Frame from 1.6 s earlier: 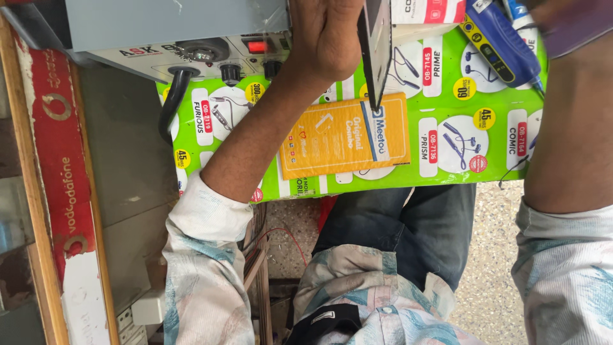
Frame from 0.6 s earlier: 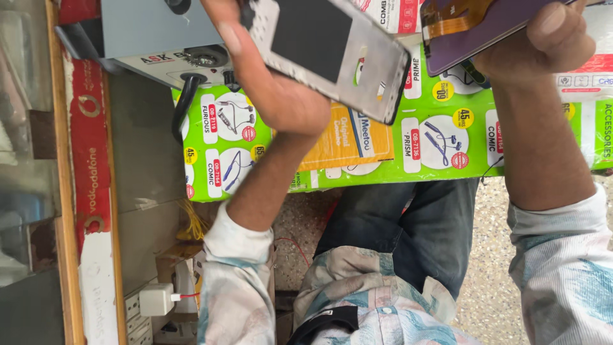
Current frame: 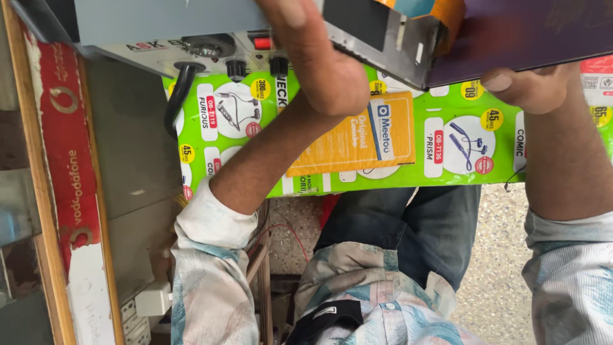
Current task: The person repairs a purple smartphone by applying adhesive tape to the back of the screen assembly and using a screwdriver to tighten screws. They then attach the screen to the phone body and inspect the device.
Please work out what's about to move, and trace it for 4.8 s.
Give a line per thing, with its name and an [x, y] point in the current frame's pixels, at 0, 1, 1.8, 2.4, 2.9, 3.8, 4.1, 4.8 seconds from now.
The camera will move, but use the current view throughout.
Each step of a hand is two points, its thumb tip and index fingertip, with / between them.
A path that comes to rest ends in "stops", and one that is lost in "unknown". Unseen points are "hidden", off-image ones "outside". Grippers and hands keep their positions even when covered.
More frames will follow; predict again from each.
black phone body frame: [378, 36] [382, 38] [385, 31] [392, 43] [378, 34] [377, 34] [376, 34] [388, 44]
phone screen assembly with orange flex cable: [522, 34] [510, 37] [508, 40] [509, 41] [523, 29] [493, 31] [517, 27] [483, 28]
left hand: [330, 23]/[295, 4] [366, 48]/outside [369, 33]/outside [362, 19]/[365, 9] [342, 20]/outside unknown
right hand: [487, 82]/[464, 28] [468, 87]/[469, 45] [452, 97]/[439, 67] [448, 91]/[459, 8] [472, 80]/[481, 6] [455, 75]/outside [476, 64]/[484, 2] [466, 74]/[475, 8]

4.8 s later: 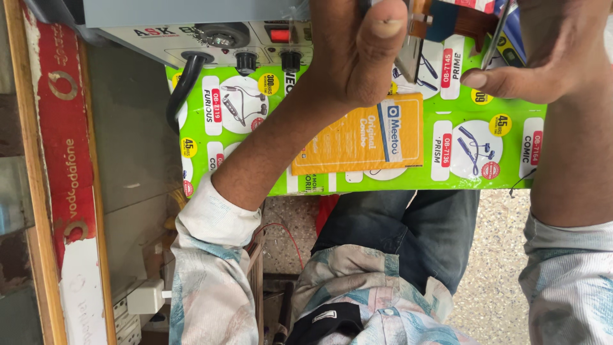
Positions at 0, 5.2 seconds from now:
phone screen assembly with orange flex cable: [498, 34] [509, 41]

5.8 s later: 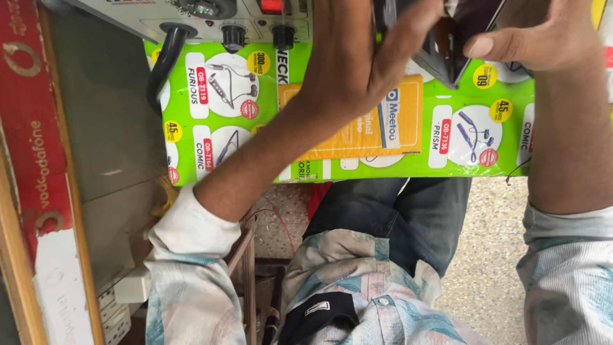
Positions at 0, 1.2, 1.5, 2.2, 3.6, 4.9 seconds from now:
black phone body frame: hidden [380, 96] [385, 99] [389, 100] [391, 112] [380, 111]
phone screen assembly with orange flex cable: [476, 29] [395, 84] [394, 89] [398, 95] [397, 104] [385, 106]
right hand: [469, 53]/outside [409, 122]/[430, 55] unknown

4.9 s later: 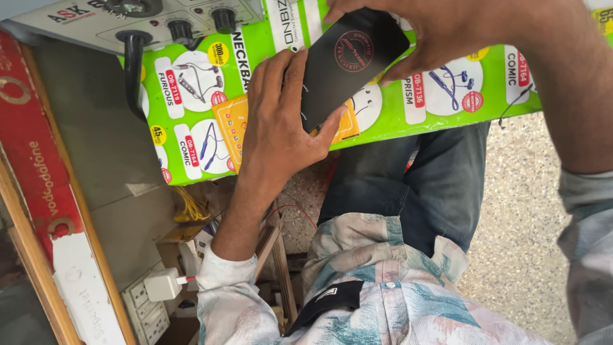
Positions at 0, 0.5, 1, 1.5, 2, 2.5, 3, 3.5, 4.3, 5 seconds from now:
black phone body frame: [343, 72] [354, 52] outside outside outside outside [322, 7] [329, 13] [337, 12] [356, 11]
phone screen assembly with orange flex cable: [347, 65] [357, 44] outside outside outside [364, 5] [371, 13] [377, 18] [377, 16] [375, 6]
left hand: [337, 111]/[302, 52] [345, 97]/[278, 1] [360, 49]/outside [346, 54]/outside [345, 75]/outside [345, 89]/outside [350, 94]/outside [355, 100]/outside [360, 98]/outside [355, 89]/outside
right hand: [391, 84]/[334, 15] [409, 82]/outside [412, 50]/outside [407, 53]/outside [404, 60]/outside [402, 83]/[396, 4] [403, 89]/[402, 1] [404, 87]/outside [404, 81]/outside [395, 75]/outside

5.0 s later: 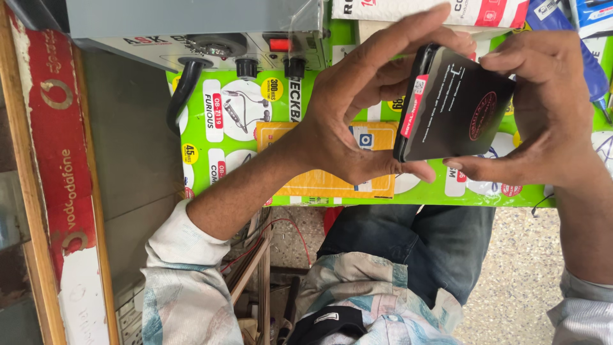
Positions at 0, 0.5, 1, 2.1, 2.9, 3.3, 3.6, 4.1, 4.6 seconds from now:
black phone body frame: [436, 103] [436, 115] [435, 113] [505, 129] [536, 139] [547, 144] [550, 143] [523, 127] [461, 27]
phone screen assembly with orange flex cable: [457, 105] [457, 115] [458, 113] [562, 124] outside outside [610, 134] [594, 114] [485, 23]
left hand: [426, 186]/[419, 40] [426, 186]/[425, 60] [441, 183]/[432, 55] [492, 198]/[552, 55] [515, 192]/[562, 49] [520, 190]/[575, 49] [518, 203]/[579, 56] [503, 189]/[555, 34] [490, 114]/outside
right hand: [449, 158]/[498, 65] [450, 157]/[500, 67] [457, 170]/[506, 66] [547, 128]/[577, 132] outside outside [564, 154]/outside [516, 151]/[543, 5] [479, 132]/outside

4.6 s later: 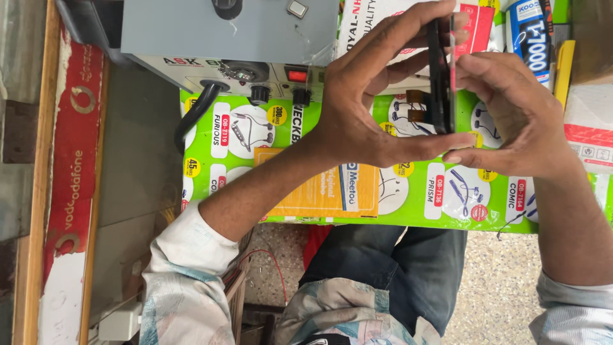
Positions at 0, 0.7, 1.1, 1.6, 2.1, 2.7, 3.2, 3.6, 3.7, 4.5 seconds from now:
black phone body frame: [438, 77] [421, 89] [419, 87] [433, 91] [434, 92] [439, 87] [508, 51] [499, 61] [481, 64] [483, 88]
phone screen assembly with orange flex cable: [453, 77] [453, 97] [455, 94] [449, 94] [449, 92] [446, 86] [512, 46] [502, 57] [485, 59] [489, 81]
left hand: [460, 142]/[436, 16] [442, 160]/[430, 28] [440, 165]/[432, 15] [442, 163]/[430, 22] [443, 157]/[428, 21] [437, 104]/[419, 31] [425, 10]/[422, 7] [431, 19]/[426, 13] [434, 33]/[427, 17] [492, 108]/[445, 12]
right hand: [451, 161]/[468, 61] [458, 173]/[477, 73] [457, 170]/[477, 70] [456, 166]/[474, 74] [452, 163]/[471, 76] [476, 161]/[475, 68] [552, 131]/[604, 53] [507, 109]/[540, 66] [498, 112]/[527, 73] [476, 131]/[503, 92]

